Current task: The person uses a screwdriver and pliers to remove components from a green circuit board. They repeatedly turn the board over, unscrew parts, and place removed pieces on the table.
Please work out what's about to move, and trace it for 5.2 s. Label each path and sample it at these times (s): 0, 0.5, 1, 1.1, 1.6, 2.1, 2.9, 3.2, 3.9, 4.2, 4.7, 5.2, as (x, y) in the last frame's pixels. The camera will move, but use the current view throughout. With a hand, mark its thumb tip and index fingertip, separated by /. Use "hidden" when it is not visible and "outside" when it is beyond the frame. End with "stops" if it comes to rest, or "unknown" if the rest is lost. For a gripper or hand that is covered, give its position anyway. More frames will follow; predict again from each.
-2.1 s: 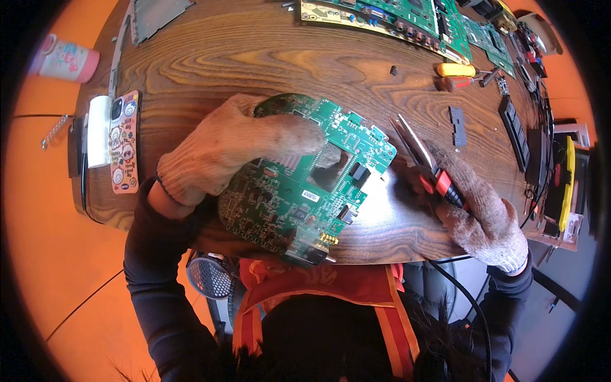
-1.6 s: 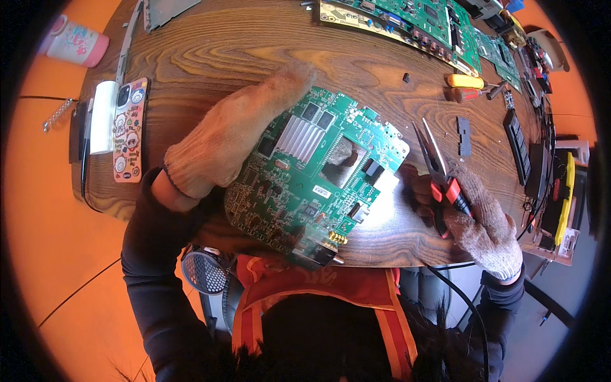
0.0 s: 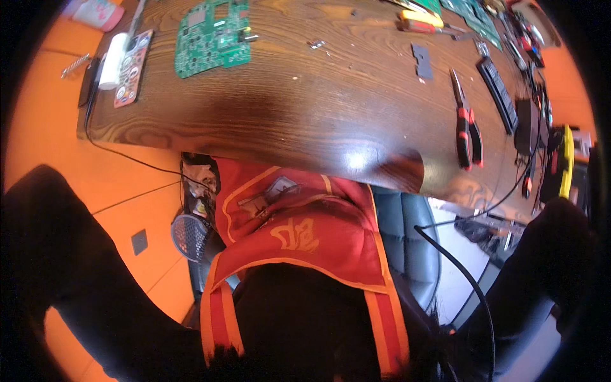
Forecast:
red-handled screwdriver: (427, 28) (427, 28) (427, 28) (427, 28) (427, 28) (427, 28) (427, 28) (427, 28) (427, 28) (419, 27) (382, 15) (382, 15)
flat dark gray notched plate: (422, 61) (422, 61) (422, 61) (422, 61) (422, 61) (422, 61) (422, 61) (422, 61) (420, 48) (448, 103) stops
small black component: (353, 12) (353, 12) (353, 12) (353, 12) (353, 12) (353, 12) (296, 145) (294, 153) (266, 187) (267, 185) (272, 188) (273, 187)
small copper-colored metal scrap: (316, 44) (316, 44) (316, 44) (316, 44) (316, 44) (316, 44) (255, 182) (248, 180) hidden hidden hidden hidden
left hand: outside (121, 4)/outside unknown
right hand: (578, 146)/(535, 28) (425, 130)/(413, 53) (448, 112)/(419, 61) (440, 113)/(408, 70) (338, 28)/(344, 7) (319, 53)/(298, 22) (326, 155)/(262, 74) (286, 155)/(243, 96) (406, 90)/(422, 53) (426, 49)/(424, 31) (372, 107)/(384, 56) (407, 137)/(442, 89)

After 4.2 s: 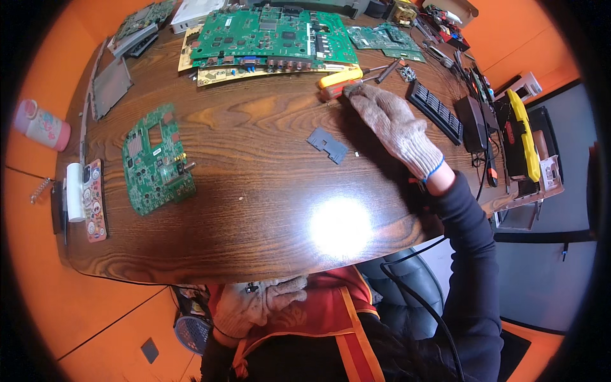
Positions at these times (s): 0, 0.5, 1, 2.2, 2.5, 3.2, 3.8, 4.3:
red-handled screwdriver: (340, 89) (303, 93) stops
small black component: (251, 287) (256, 287) (257, 286) (264, 288) (257, 288) (201, 310) (173, 319) hidden
left hand: (240, 252)/(288, 252) (250, 251)/(290, 250) (253, 250)/(294, 250) (271, 261)/(303, 258) (268, 265)/(291, 267) (254, 271)/(270, 273) (156, 311)/(157, 300) (176, 303)/(175, 304)
right hand: (353, 110)/(346, 88) (318, 201)/(314, 143) (359, 208)/(379, 146) (267, 218)/(246, 160) (237, 259)/(206, 197) (304, 306)/(267, 299) (312, 253)/(281, 240) (324, 259)/(292, 241)

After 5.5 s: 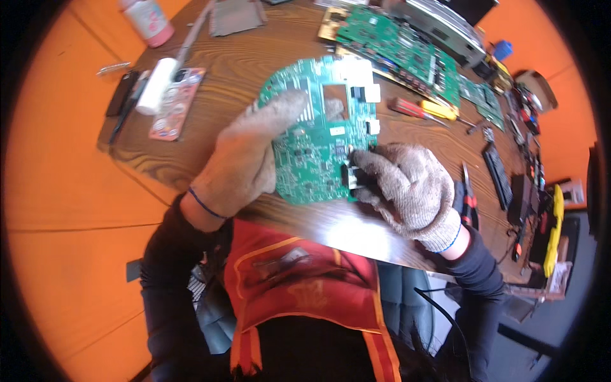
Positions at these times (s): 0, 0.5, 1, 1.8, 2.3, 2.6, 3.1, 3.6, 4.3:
green circuit board with rectangular cutout: (320, 132) (350, 110) (362, 121) (367, 126) (362, 130) (367, 129) (386, 143) (323, 93) (325, 85)
red-handled screwdriver: (416, 111) (416, 111) (416, 111) (416, 111) (416, 111) (416, 111) (416, 111) (416, 111) (402, 108)
square metal port shield: (372, 94) (398, 79) (421, 107) (425, 107) (413, 104) (417, 108) (394, 139) (283, 42) hidden
left hand: (279, 95)/(304, 87) (334, 74)/(347, 66) (343, 92)/(350, 82) (294, 62)/(336, 72) (325, 70)/(345, 77) (323, 80)/(336, 83) (334, 127)/(337, 107) (297, 71)/(316, 67) (300, 62)/(315, 60)
right hand: (364, 190)/(363, 151) (394, 158)/(385, 146) (384, 179)/(380, 163) (396, 173)/(384, 167) (390, 179)/(383, 167) (389, 193)/(393, 172) (416, 189)/(440, 157) (506, 183)/(513, 172) (425, 140)/(431, 123)

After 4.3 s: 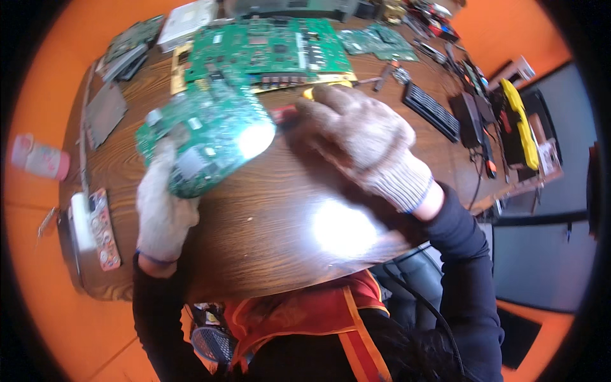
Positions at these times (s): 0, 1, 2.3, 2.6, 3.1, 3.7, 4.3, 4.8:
green circuit board with rectangular cutout: (208, 132) (255, 162) (272, 179) (275, 180) (265, 186) (267, 196) (259, 193) (256, 192)
red-handled screwdriver: (285, 114) (258, 49) (243, 120) (251, 115) (239, 108) (257, 111) (303, 120) (236, 147)
square metal port shield: hidden (243, 134) (250, 138) (257, 138) (245, 139) (248, 157) (254, 182) (248, 181)
left hand: (161, 143)/(179, 124) (238, 173)/(251, 139) (240, 158)/(247, 151) (244, 164)/(255, 147) (224, 146)/(249, 144) (220, 151)/(242, 156) (225, 202)/(230, 176) (216, 191)/(227, 172)
right hand: (325, 134)/(322, 113) outside outside/(253, 13) outside/(261, 17) outside/(228, 11) (247, 48)/(232, 67) (342, 23)/(341, 27) outside

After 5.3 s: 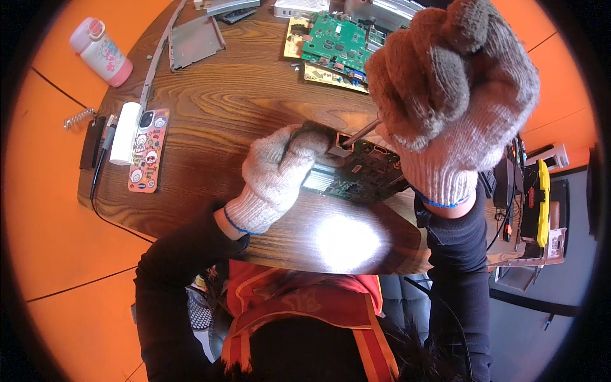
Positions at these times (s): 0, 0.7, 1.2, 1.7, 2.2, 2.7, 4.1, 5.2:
green circuit board with rectangular cutout: (351, 167) (343, 158) (339, 174) (302, 174) (351, 163) (345, 159) (346, 160) (338, 177)
red-handled screwdriver: (372, 126) (341, 89) (332, 124) (325, 153) (319, 176) (361, 165) (331, 182) (346, 96)
square metal port shield: (342, 145) (327, 123) (326, 126) (326, 129) (325, 132) (328, 133) (327, 129) (327, 127)
left hand: (312, 135)/(325, 139) (304, 101)/(323, 114) (314, 124)/(317, 123) (323, 134)/(329, 128) (310, 110)/(323, 132) (309, 101)/(323, 123) (300, 99)/(321, 126) (307, 110)/(321, 131)
right hand: (494, 16)/(475, 21) outside (331, 26)/(322, 30) (322, 225)/(325, 211) (289, 266)/(284, 259) (463, 241)/(417, 232) (332, 284)/(304, 275) (364, 26)/(360, 31)

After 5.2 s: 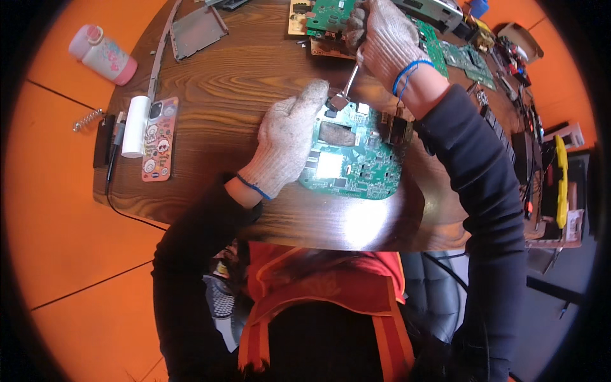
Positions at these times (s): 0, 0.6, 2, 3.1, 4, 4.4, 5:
green circuit board with rectangular cutout: (353, 151) (355, 149) (337, 167) (346, 133) (352, 132) (354, 137) (348, 145)
red-handled screwdriver: (355, 69) (366, 66) (367, 107) (336, 150) (373, 139) (359, 141) (454, 114)
square metal port shield: (339, 101) (333, 102) (329, 109) (318, 95) (328, 87) (334, 90) (308, 136)
left hand: (317, 85)/(333, 105) (310, 86)/(333, 96) (312, 88)/(328, 110) (284, 79)/(320, 95) (291, 71)/(326, 86) (296, 81)/(323, 90) (302, 79)/(324, 96)
right hand: outside/(362, 3) outside/(399, 2) (402, 102)/(373, 94) (359, 171)/(361, 214) (394, 159)/(370, 133) (388, 153)/(394, 195) (455, 141)/(461, 107)

